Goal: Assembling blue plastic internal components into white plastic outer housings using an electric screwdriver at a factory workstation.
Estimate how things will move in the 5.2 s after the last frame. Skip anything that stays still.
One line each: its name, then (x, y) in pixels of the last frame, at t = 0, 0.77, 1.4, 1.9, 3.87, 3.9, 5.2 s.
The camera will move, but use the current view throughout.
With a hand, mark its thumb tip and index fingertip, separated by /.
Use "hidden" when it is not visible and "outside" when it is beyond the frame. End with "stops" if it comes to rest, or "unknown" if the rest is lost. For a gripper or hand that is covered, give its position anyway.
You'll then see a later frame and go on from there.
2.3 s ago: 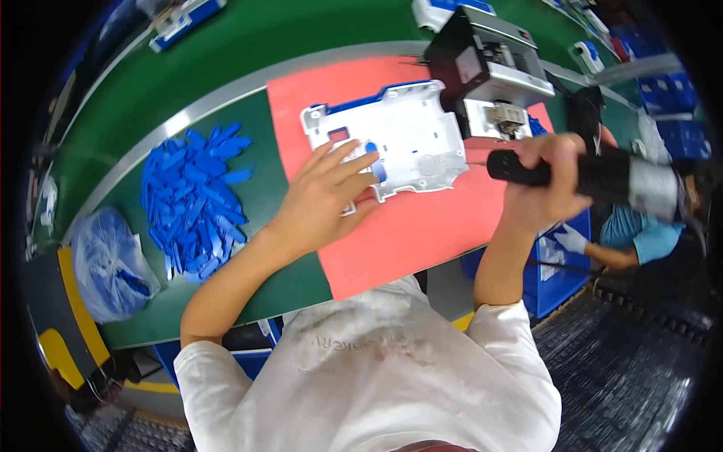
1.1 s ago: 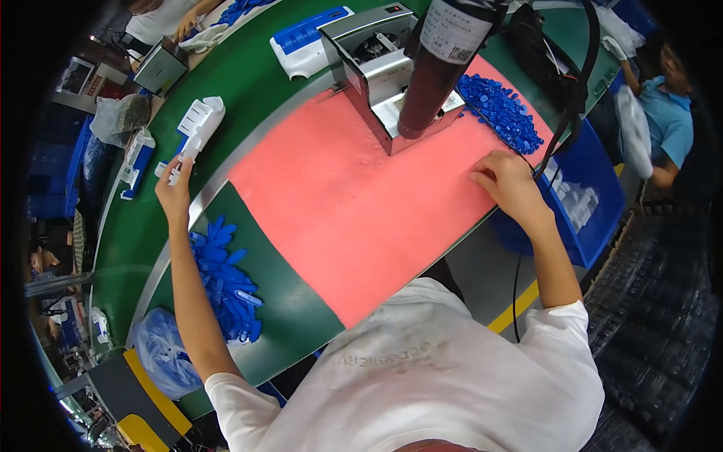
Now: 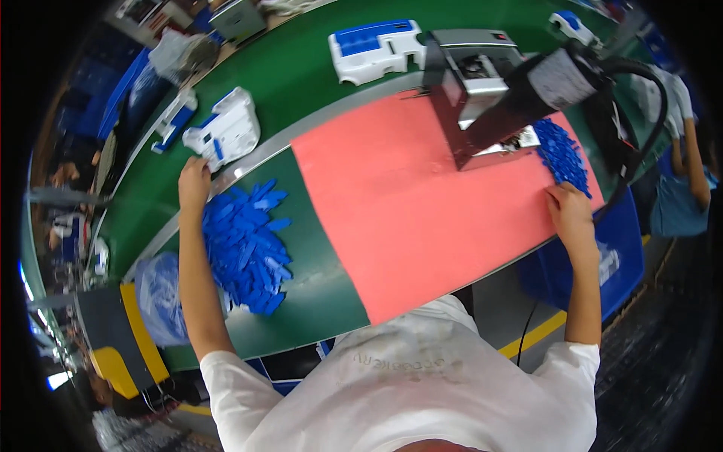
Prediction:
white plastic housing with blue trim: (226, 130) (147, 215) stops
white plastic housing with blue trim: (376, 51) (376, 51) (341, 59) (426, 147) (387, 211) (400, 208) (400, 211)
flat blue plastic strip: hidden hidden hidden hidden (297, 234) (298, 236) (400, 224)
left hand: (205, 167)/(206, 161) (240, 118)/(226, 88) (355, 71)/(355, 19) (357, 195)/(284, 125) (299, 239)/(297, 227) (300, 241)/(298, 229) (392, 277)/(402, 242)
right hand: (551, 195)/(551, 192) (557, 154)/(561, 146) (556, 110)/(557, 102) (526, 156)/(529, 153) (412, 224)/(405, 222) (412, 223)/(406, 221) (399, 219)/(396, 211)

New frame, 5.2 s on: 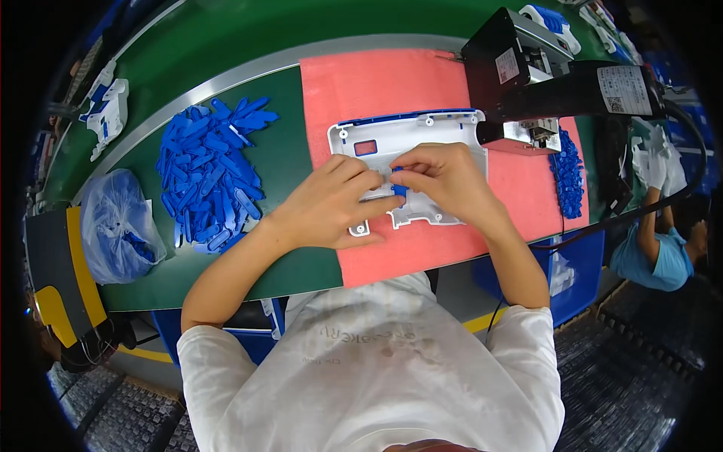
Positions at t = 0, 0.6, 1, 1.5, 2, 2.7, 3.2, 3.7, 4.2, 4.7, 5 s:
white plastic housing with blue trim: (409, 169) (407, 166) (407, 156) (397, 129) (399, 138) (404, 137) (408, 136) (407, 136) (406, 135) (398, 137) (398, 139)
black electric screwdriver: (576, 94) (571, 93) (637, 170) (623, 155) (504, 83) (469, 69) (619, 153) (615, 138) (628, 150) (531, 111) (511, 100)
flat blue plastic strip: (399, 183) (396, 182) (395, 181) (383, 152) (395, 155) stops
left hand: (375, 239)/(397, 204) (376, 227)/(396, 196) (379, 221)/(399, 193) (366, 186)/(388, 161) (372, 188)/(396, 167) unknown
right hand: (399, 178)/(397, 169) (546, 91)/(592, 79) (631, 145)/(658, 127) (588, 124)/(626, 110) (423, 71)/(476, 23) (377, 76)/(399, 55) (594, 102)/(645, 99) (585, 108)/(622, 98) (600, 117)/(637, 108) (442, 92)/(510, 32) (432, 91)/(481, 32)

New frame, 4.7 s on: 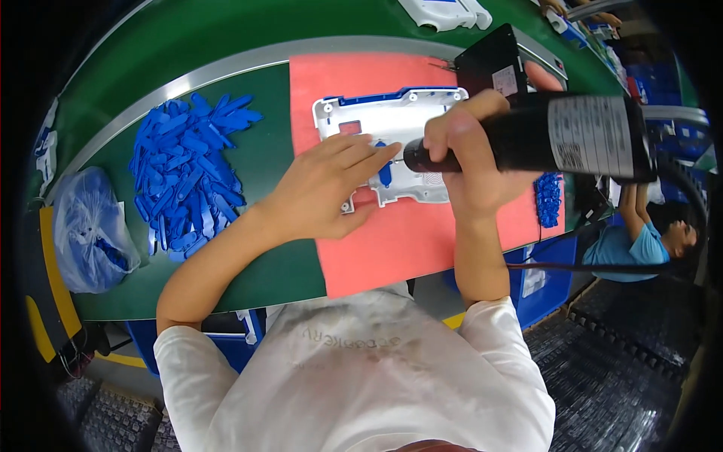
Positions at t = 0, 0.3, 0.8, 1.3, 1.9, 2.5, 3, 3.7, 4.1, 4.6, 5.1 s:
white plastic housing with blue trim: (390, 147) (390, 149) (394, 151) (392, 148) (394, 143) (397, 149) (398, 150) (407, 147) (397, 142) stops
black electric screwdriver: (533, 138) (520, 127) (520, 179) (559, 198) (607, 181) (523, 152) (517, 163) (617, 220) (608, 174) (535, 181) (516, 185)
left hand: (365, 199)/(394, 148) (364, 199)/(391, 159) (364, 195)/(387, 160) (362, 208)/(380, 177) (366, 211)/(380, 176) (376, 217)/(393, 157) (375, 214)/(385, 160) (373, 219)/(392, 174) (367, 217)/(385, 172) (374, 218)/(396, 171) (378, 218)/(390, 181)
right hand: (452, 112)/(526, 59) (438, 108)/(497, 54) (420, 148)/(462, 107) (529, 159)/(594, 141) (591, 147)/(630, 143) (439, 121)/(513, 73) (417, 141)/(474, 91) (624, 196)/(658, 195) (597, 142)/(627, 139) (458, 151)/(532, 104) (432, 161)/(494, 113)

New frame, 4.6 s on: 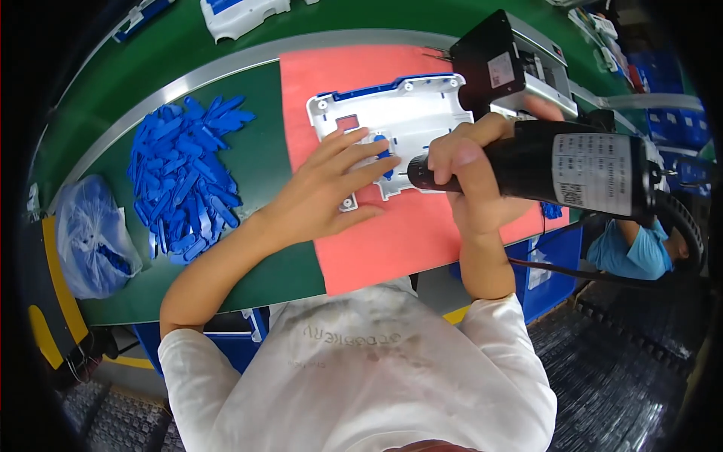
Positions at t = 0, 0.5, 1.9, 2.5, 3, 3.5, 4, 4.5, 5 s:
white plastic housing with blue trim: (391, 137) (382, 141) outside outside stops
white plastic housing with blue trim: (249, 14) (249, 14) (249, 14) (172, 32) (135, 19) (382, 134) (371, 141) stops
black electric screwdriver: (537, 169) (517, 174) (552, 172) (467, 72) stops
flat blue plastic strip: (384, 157) (381, 158) hidden (212, 10) stops
flat blue plastic strip: hidden hidden hidden hidden hidden hidden hidden (217, 113) (318, 154)
small blue plastic button: hidden hidden hidden hidden hidden hidden hidden (417, 180) (356, 153)
left hand: (372, 212)/(392, 164) (375, 213)/(387, 175) (375, 24)/(360, 13) (196, 7)/(185, 2) unknown
right hand: (452, 140)/(528, 89) (425, 152)/(487, 99) (495, 178)/(531, 145) (491, 190)/(501, 175) (506, 173)/(508, 171) (592, 120)/(595, 115) (547, 162)/(550, 155) (428, 190)/(420, 174) (359, 136)/(343, 119)

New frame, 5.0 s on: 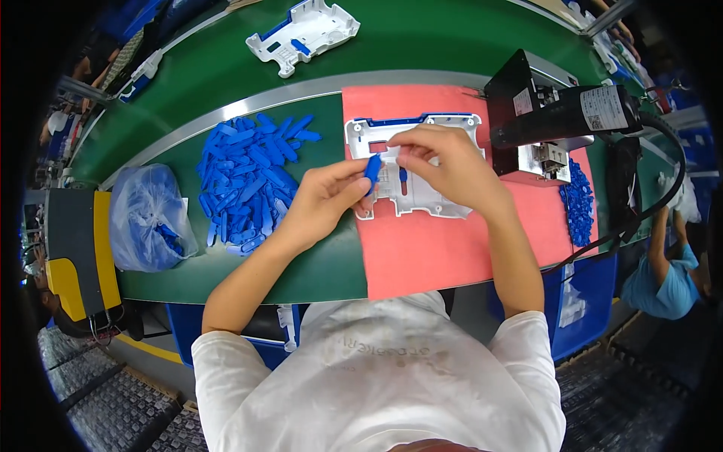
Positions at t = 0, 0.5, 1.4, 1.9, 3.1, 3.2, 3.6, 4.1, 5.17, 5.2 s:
white plastic housing with blue trim: (415, 165) (414, 168) (414, 167) (429, 158) (430, 160) stops
black electric screwdriver: (567, 118) (567, 118) (598, 181) (638, 190) (514, 109) (514, 108) (510, 111) (496, 86) (477, 83) (483, 82)
flat blue plastic strip: (372, 173) (404, 179) (401, 181) (414, 173) (424, 174) stops
left hand: (366, 184)/(378, 171) (382, 202)/(389, 172) (383, 218)/(397, 191) (396, 207)/(416, 186) unknown
right hand: (406, 161)/(394, 146) (408, 175)/(401, 161) (522, 158)/(564, 138) (617, 148)/(646, 147) (445, 98)/(484, 61) (446, 98)/(485, 60) (438, 105)/(468, 69) (422, 105)/(445, 52) (404, 107)/(408, 81) (408, 103)/(412, 90)

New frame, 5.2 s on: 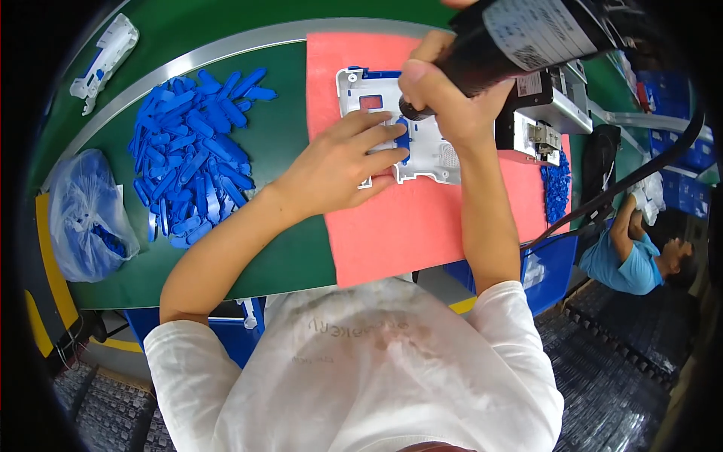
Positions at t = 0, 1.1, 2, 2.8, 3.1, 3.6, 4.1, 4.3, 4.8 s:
white plastic housing with blue trim: (404, 127) hidden (419, 122) (411, 121) (414, 122) (414, 121) (414, 122) (413, 123) (418, 119)
black electric screwdriver: (506, 47) (503, 59) (644, 217) (584, 180) (555, 152) (538, 146) (536, 143) (541, 142) (632, 185)
right hand: (405, 56)/(415, 40) (409, 65)/(451, 2) (649, 186)/(641, 189) (544, 134)/(607, 111) (491, 108)/(564, 80) (461, 104)/(530, 74) (455, 105)/(519, 70) (463, 108)/(519, 83) (621, 150)/(647, 154)

